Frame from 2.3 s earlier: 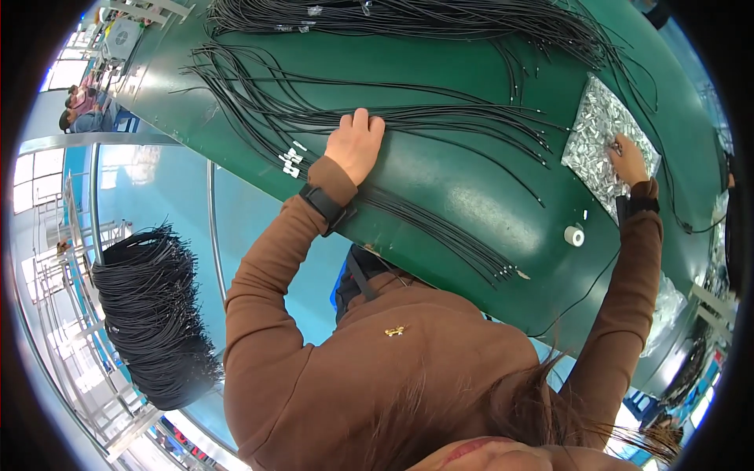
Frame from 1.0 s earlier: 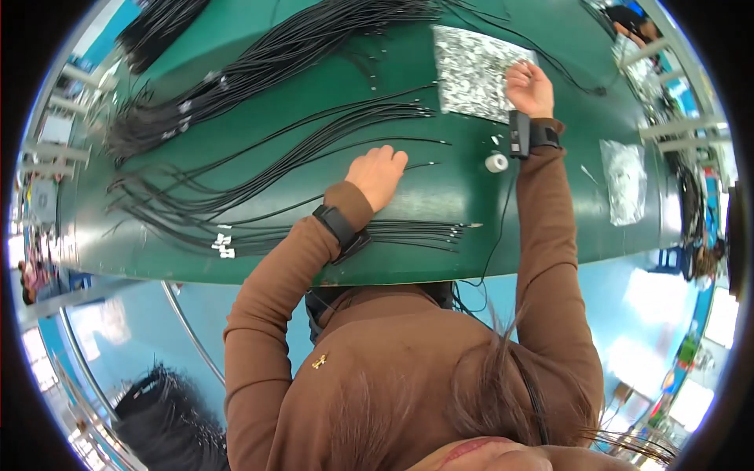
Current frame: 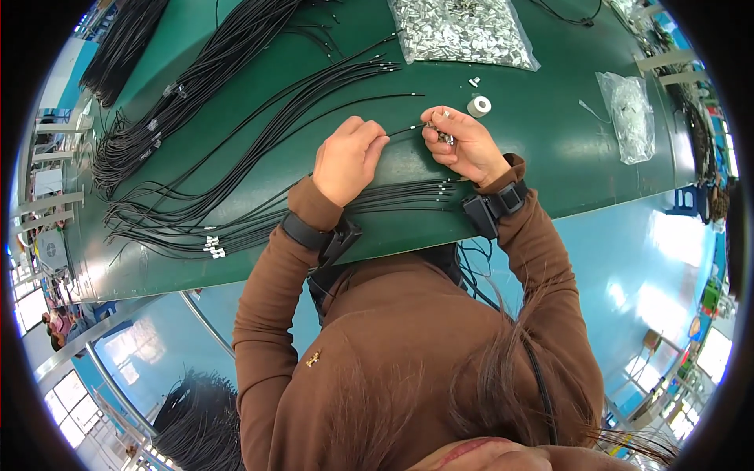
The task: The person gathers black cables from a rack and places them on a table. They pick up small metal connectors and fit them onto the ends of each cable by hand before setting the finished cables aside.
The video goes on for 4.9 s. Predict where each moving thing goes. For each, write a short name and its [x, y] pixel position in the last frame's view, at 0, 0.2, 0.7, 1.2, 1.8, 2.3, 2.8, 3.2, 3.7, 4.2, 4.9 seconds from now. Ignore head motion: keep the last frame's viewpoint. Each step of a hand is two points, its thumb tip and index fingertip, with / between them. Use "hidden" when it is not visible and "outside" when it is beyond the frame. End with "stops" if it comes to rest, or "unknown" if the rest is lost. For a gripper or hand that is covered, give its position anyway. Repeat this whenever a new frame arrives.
handful of small metal connectors: [445, 137] [444, 139] [421, 132] [427, 148] [432, 138] [425, 141] [442, 136] [442, 139] [427, 146] [438, 130] [466, 147]
small metal connector: hidden hidden hidden hidden hidden [411, 134] [391, 102] stops
left hand: [384, 140]/[380, 140] [384, 141]/[379, 140] [392, 143]/[391, 139] [389, 132]/[389, 127] [390, 138]/[391, 133] [394, 143]/[397, 138] [387, 133]/[384, 131] [386, 137]/[389, 132] [390, 143]/[393, 138] [397, 140]/[399, 130] [253, 205]/[250, 201]
right hand: [437, 114]/[426, 120] [434, 116]/[423, 121] [406, 125]/[398, 131] [421, 125]/[409, 135] [417, 143]/[415, 152] [410, 147]/[412, 143] [427, 118]/[419, 126] [428, 120]/[418, 123] [413, 124]/[405, 129] [417, 124]/[414, 129] [447, 148]/[453, 152]

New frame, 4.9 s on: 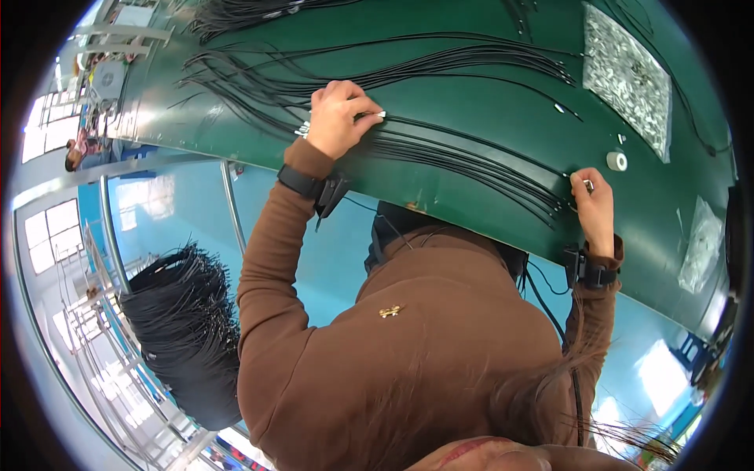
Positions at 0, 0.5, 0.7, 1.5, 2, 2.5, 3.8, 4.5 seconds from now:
handful of small metal connectors: [588, 186] [585, 188] [589, 197] [592, 194] [584, 183] [577, 182] [588, 168] [585, 169]
thin black cable: [400, 79] [400, 79] [400, 79] [400, 79] [407, 72] [389, 90] [388, 117] [386, 134]
left hand: [373, 116]/[373, 110] [326, 111]/[323, 108] [314, 114]/[313, 109] [347, 92]/[349, 86] [415, 74]/[433, 48] [517, 74]/[521, 63] [540, 133]/[543, 131] [535, 123]/[538, 119]
right hand: [573, 177]/[574, 182] [575, 180]/[575, 187] [578, 188]/[580, 193] [593, 173]/[584, 176] [585, 159]/[573, 163] [578, 158]/[573, 157] [579, 155]/[573, 148] [584, 138]/[575, 138]

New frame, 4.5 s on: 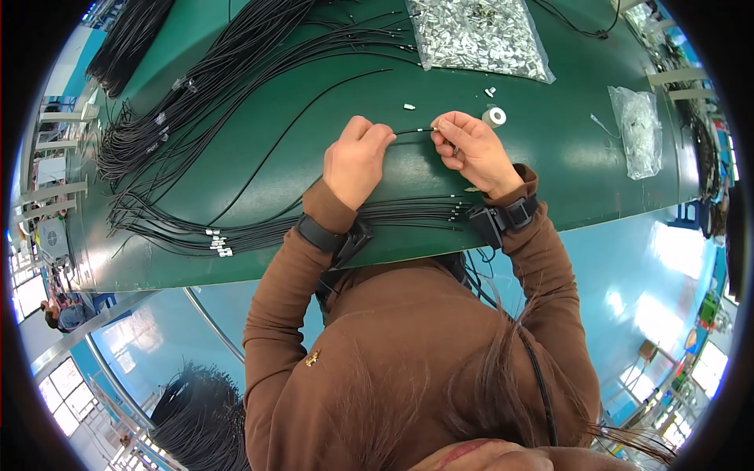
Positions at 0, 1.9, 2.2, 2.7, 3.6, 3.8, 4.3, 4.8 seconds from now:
handful of small metal connectors: [457, 150] [438, 129] [439, 137] [442, 133] [450, 148] [455, 154] hidden hidden
thin black cable: [289, 207] [283, 216] [285, 213] [285, 208] [287, 212] [284, 218] [272, 196] [277, 189]
small metal connector: [409, 106] [425, 110] [424, 117] [424, 115] [399, 152] [375, 166] hidden hidden
left hand: [388, 139]/[388, 134] [388, 129]/[388, 125] [395, 134]/[395, 129] [394, 129]/[397, 123] [394, 157]/[393, 152] [370, 171]/[369, 170] [315, 188]/[316, 176] [278, 192]/[283, 186]
right hand: [441, 122]/[434, 127] [428, 107]/[423, 108] [431, 113]/[427, 112] [430, 116]/[429, 118] [427, 143]/[432, 149] [435, 148]/[438, 155] [465, 135]/[465, 141] [463, 126]/[461, 132]

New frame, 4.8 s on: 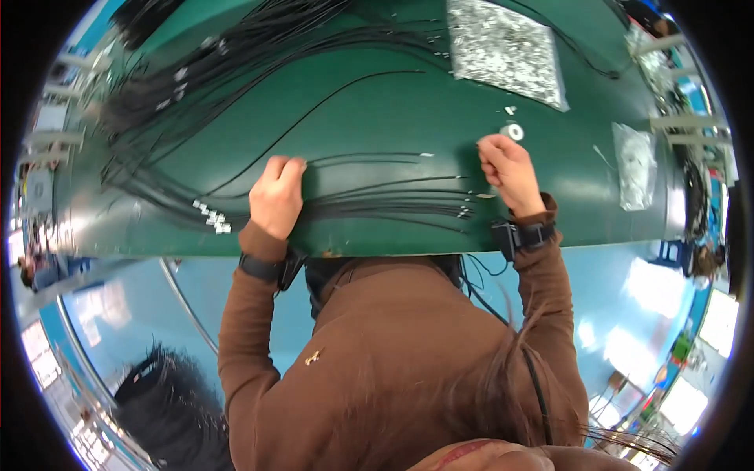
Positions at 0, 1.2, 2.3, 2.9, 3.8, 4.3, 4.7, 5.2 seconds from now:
thin black cable: [295, 166] [317, 158] [314, 190] [302, 190] [258, 207] [264, 207] [262, 206] [273, 203]
left hand: [296, 169]/[303, 164] [309, 166]/[312, 161] [215, 215]/[216, 208] [214, 211]/[215, 204] [188, 199]/[190, 191] [201, 201]/[196, 194] [211, 198]/[205, 193] [217, 199]/[214, 195]
right hand: [486, 139]/[483, 144] [427, 163]/[422, 155] [423, 198]/[420, 189] [402, 213]/[396, 184] [424, 198]/[430, 197] stops

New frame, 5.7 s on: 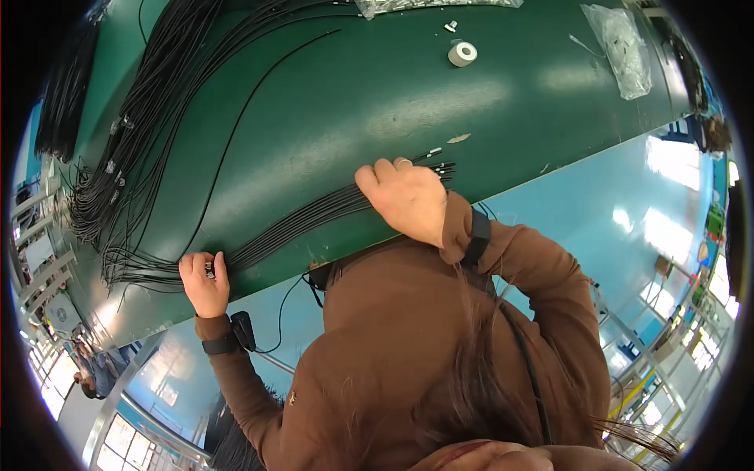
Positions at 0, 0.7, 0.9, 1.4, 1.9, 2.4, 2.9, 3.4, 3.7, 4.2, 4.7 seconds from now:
handful of small metal connectors: hidden [445, 90] [437, 95] [428, 105] [442, 89] [435, 92] [427, 109] [438, 89] [441, 90] hidden hidden
thin black cable: [226, 147] [244, 195] [249, 184] [263, 199] [266, 192] [267, 191] [268, 193] [268, 188] [269, 191] [255, 196] [255, 204]
left hand: [217, 254]/[209, 257] [313, 117]/[306, 111] [365, 109]/[365, 103] [367, 105]/[360, 104] [371, 112]/[367, 112] [375, 119]/[371, 115] [377, 104]/[377, 96] [374, 105]/[378, 96] [378, 109]/[381, 101] [389, 114]/[391, 111] [401, 108]/[392, 105]
right hand: [386, 186]/[379, 180] [434, 60]/[423, 67] [417, 62]/[412, 74] [416, 74]/[404, 81] [417, 90]/[416, 87] [404, 93]/[411, 94] [415, 83]/[402, 86] [414, 92]/[411, 86] [415, 94]/[413, 90] [424, 86]/[424, 94] [416, 81]/[420, 102]

